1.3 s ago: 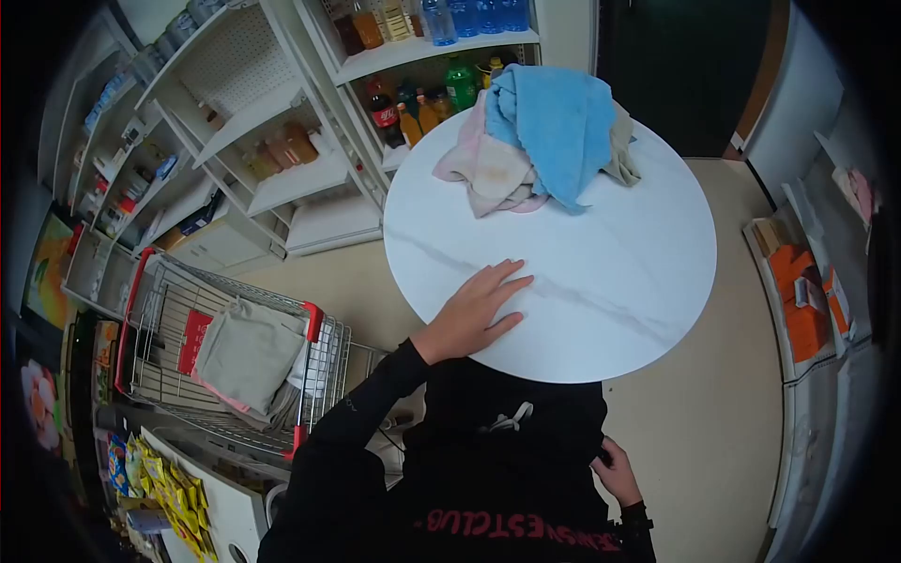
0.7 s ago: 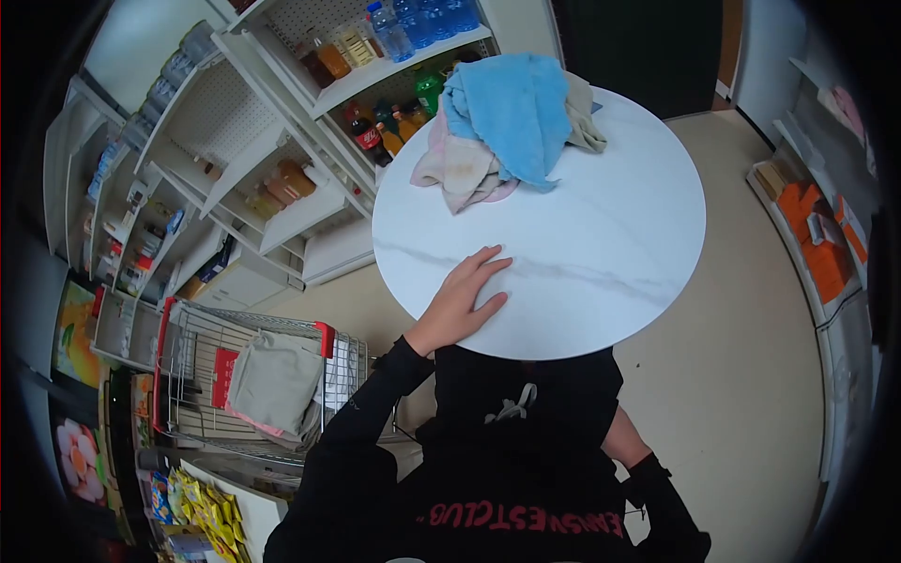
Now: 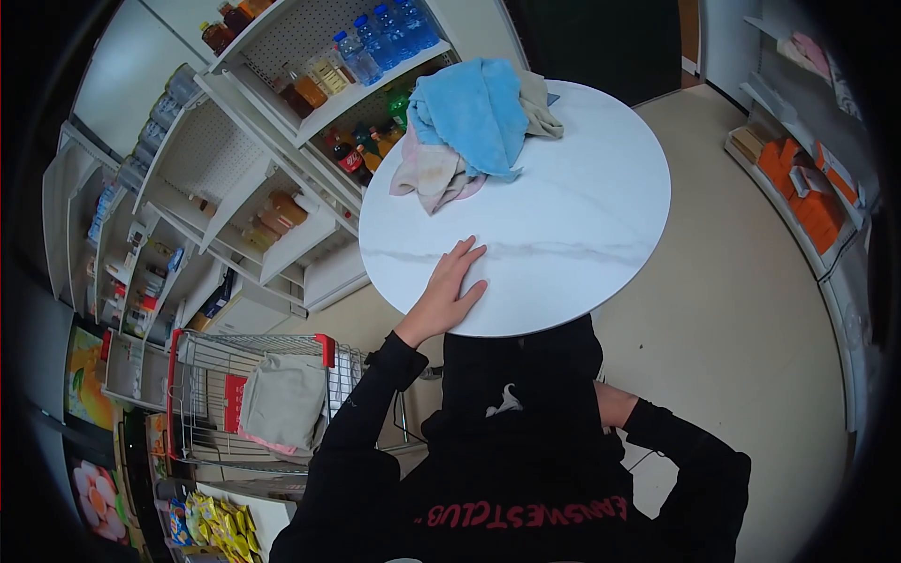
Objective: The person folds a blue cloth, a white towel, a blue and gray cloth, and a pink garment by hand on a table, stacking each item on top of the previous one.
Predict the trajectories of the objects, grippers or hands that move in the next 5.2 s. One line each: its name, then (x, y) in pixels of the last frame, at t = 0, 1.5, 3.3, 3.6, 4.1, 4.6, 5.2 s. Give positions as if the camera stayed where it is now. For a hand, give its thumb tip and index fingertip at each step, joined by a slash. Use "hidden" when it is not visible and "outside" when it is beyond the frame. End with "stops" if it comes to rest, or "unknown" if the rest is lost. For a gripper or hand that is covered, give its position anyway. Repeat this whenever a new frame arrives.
light blue fluffy cloth: (472, 113) (536, 85) (492, 241) (516, 134) (512, 253) (539, 276) (549, 272)
left hand: (485, 286)/(484, 248) (431, 36)/(435, 22) (341, 167)/(356, 159) (362, 82)/(367, 72) (382, 295)/(371, 279) (430, 342)/(421, 316) (482, 247)/(464, 239)
right hand: (566, 421)/(554, 402) (481, 94)/(479, 58) (701, 189)/(667, 162) (663, 49)/(655, 26) (650, 304)/(639, 265) (649, 291)/(638, 302) (607, 220)/(600, 210)

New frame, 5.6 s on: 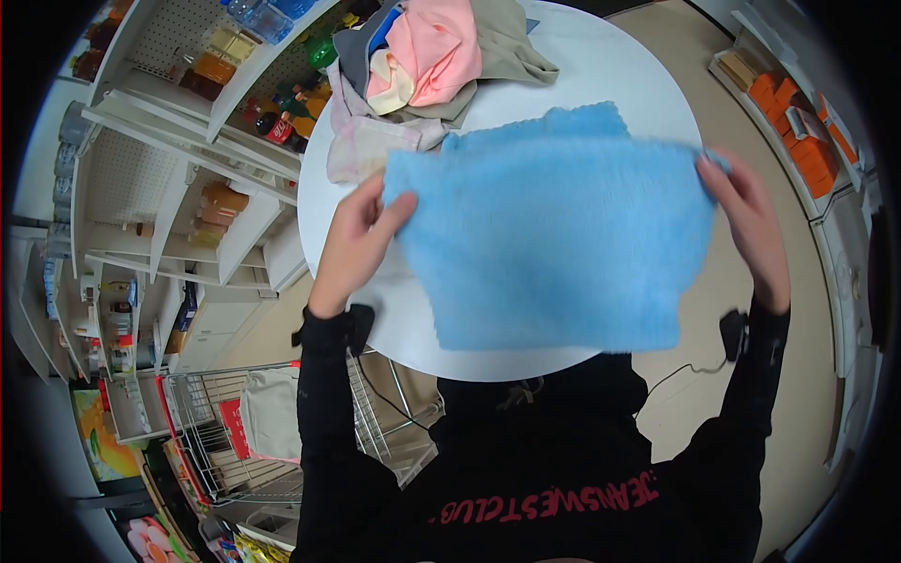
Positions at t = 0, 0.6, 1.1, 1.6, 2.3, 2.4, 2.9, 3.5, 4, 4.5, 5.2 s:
light blue fluffy cloth: (552, 232) (552, 214) (555, 216) (553, 216) (548, 120) (521, 70) (531, 278) (530, 269) (531, 228) (527, 222) (522, 225)
left hand: (417, 199)/(418, 177) (471, 152)/(465, 122) (453, 152)/(445, 139) (449, 158)/(446, 140) (332, 89)/(338, 83) (270, 81)/(275, 57) (413, 382)/(426, 368) (407, 385)/(416, 376) (430, 231)/(423, 196) (420, 233)/(405, 183) (457, 297)/(448, 226)
right hand: (700, 168)/(688, 164) (616, 117)/(611, 116) (629, 115)/(624, 120) (631, 116)/(626, 125) (699, 40)/(675, 21) (737, 12)/outside (686, 335)/(679, 321) (700, 324)/(685, 301) (628, 156)/(615, 137) (617, 124)/(594, 101) (612, 247)/(581, 188)

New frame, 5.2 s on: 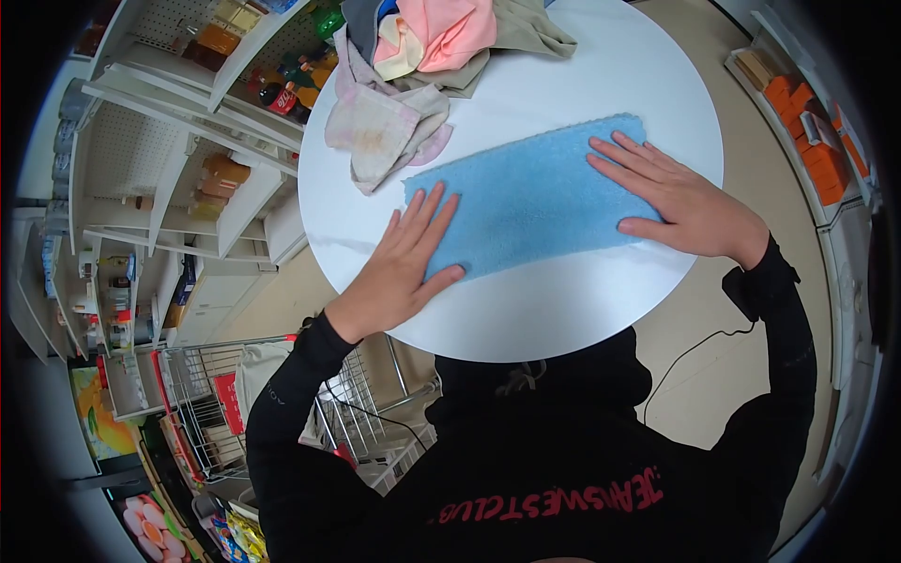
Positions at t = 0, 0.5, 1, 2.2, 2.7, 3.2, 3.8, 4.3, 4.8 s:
light blue fluffy cloth: (532, 197) (524, 206) (543, 211) (581, 188) (576, 191) (615, 179) (611, 189) (617, 184) (616, 133)
left hand: (461, 269)/(454, 195) (440, 214)/(420, 183) (434, 291)/(470, 261) (556, 190)/(546, 166) (540, 169)/(515, 173) (600, 188)/(620, 122) (628, 227)/(653, 157) (588, 232)/(615, 130) (575, 199)/(579, 113)
right hand: (624, 225)/(594, 163) (634, 230)/(577, 209) (588, 312)/(543, 253) (643, 168)/(635, 144) (631, 167)/(626, 120) (670, 156)/(658, 103) (677, 205)/(659, 163) (630, 269)/(611, 234) (636, 198)/(603, 148)

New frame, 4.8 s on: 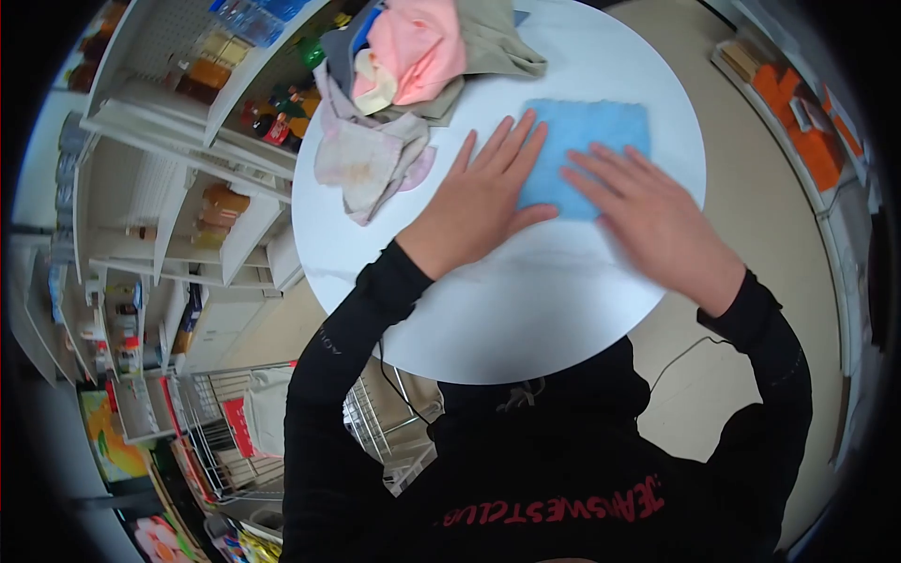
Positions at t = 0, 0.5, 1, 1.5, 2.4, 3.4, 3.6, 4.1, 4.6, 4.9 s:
light blue fluffy cloth: (584, 152) (607, 74) (583, 73) stops
white towel with pink stains: (362, 166) (368, 158) (297, 121) (385, 41) (397, 77) (429, 169) (447, 133) (434, 91) (417, 53) (336, 71)
left hand: (549, 222)/(547, 134) (374, 203)/(356, 168) (171, 66)/(178, 30) (291, 76)/(293, 35) (214, 59)/(227, 55) (378, 93)/(388, 29) (410, 96)/(413, 10) (347, 71)/(351, 30) (327, 128)/(322, 107) (197, 90)/(195, 66)
right hand: (612, 216)/(573, 168) (598, 138)/(552, 93) (238, 111)/(220, 22) outside outside (464, 60)/(416, 57) (470, 53)/(423, 50) outside outside outside

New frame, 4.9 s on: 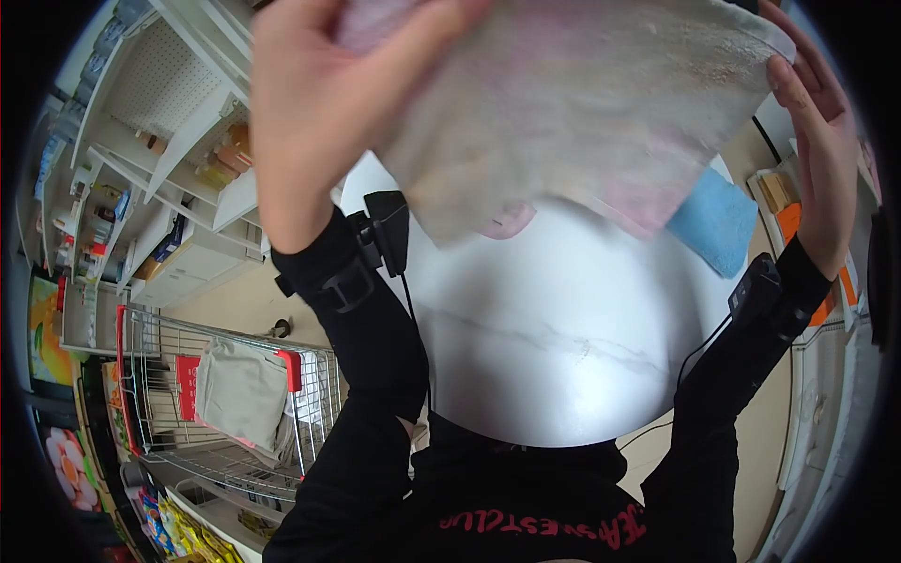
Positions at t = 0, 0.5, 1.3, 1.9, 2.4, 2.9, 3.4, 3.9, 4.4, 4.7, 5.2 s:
white towel with pink stains: (563, 106) (553, 255) (560, 282) (583, 172) (548, 240) (546, 255) (545, 256) (546, 264) (522, 253) (516, 254) (502, 248)
left hand: (471, 16)/outside (469, 218)/(462, 192) (463, 260)/(469, 231) (465, 135)/(471, 106) (487, 202)/(492, 184) (469, 218)/(464, 208) (461, 233)/(446, 211) (466, 244)/(456, 233) (454, 194)/(436, 164) (430, 244)/(415, 216) (409, 214)/(400, 198)
right hand: (781, 84)/(773, 34) (696, 241)/(702, 226) (712, 258)/(710, 235) (740, 201)/(738, 193) (637, 195)/(647, 193) (631, 207)/(638, 205) (615, 213)/(623, 205) (602, 217)/(607, 197) (593, 227)/(596, 211) (587, 231)/(594, 211) (582, 236)/(590, 217)

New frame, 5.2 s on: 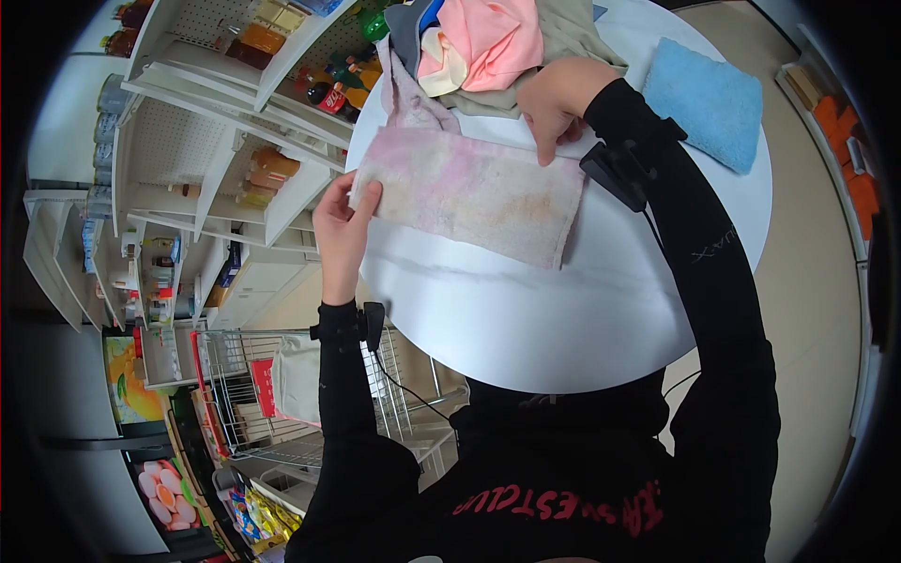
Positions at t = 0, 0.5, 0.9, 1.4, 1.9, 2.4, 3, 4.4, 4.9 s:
white towel with pink stains: (472, 194) (519, 205) (528, 197) (528, 205) (522, 221) (490, 155) (607, 31) (716, 65) (724, 95)
left hand: (377, 188)/(370, 176) (468, 228)/(489, 205) (533, 251)/(549, 221) (521, 273)/(538, 254) (484, 228)/(472, 192) (453, 168)/(450, 147) (558, 9)/(569, 4) (719, 19)/(705, 8) (728, 94)/(723, 42)
right hand: (554, 161)/(562, 138) (530, 152)/(547, 152) (529, 147)/(530, 138) (552, 161)/(526, 131) (538, 189)/(515, 161) (502, 121)/(486, 97) outside (551, 49)/(533, 31) (496, 53)/(487, 39)

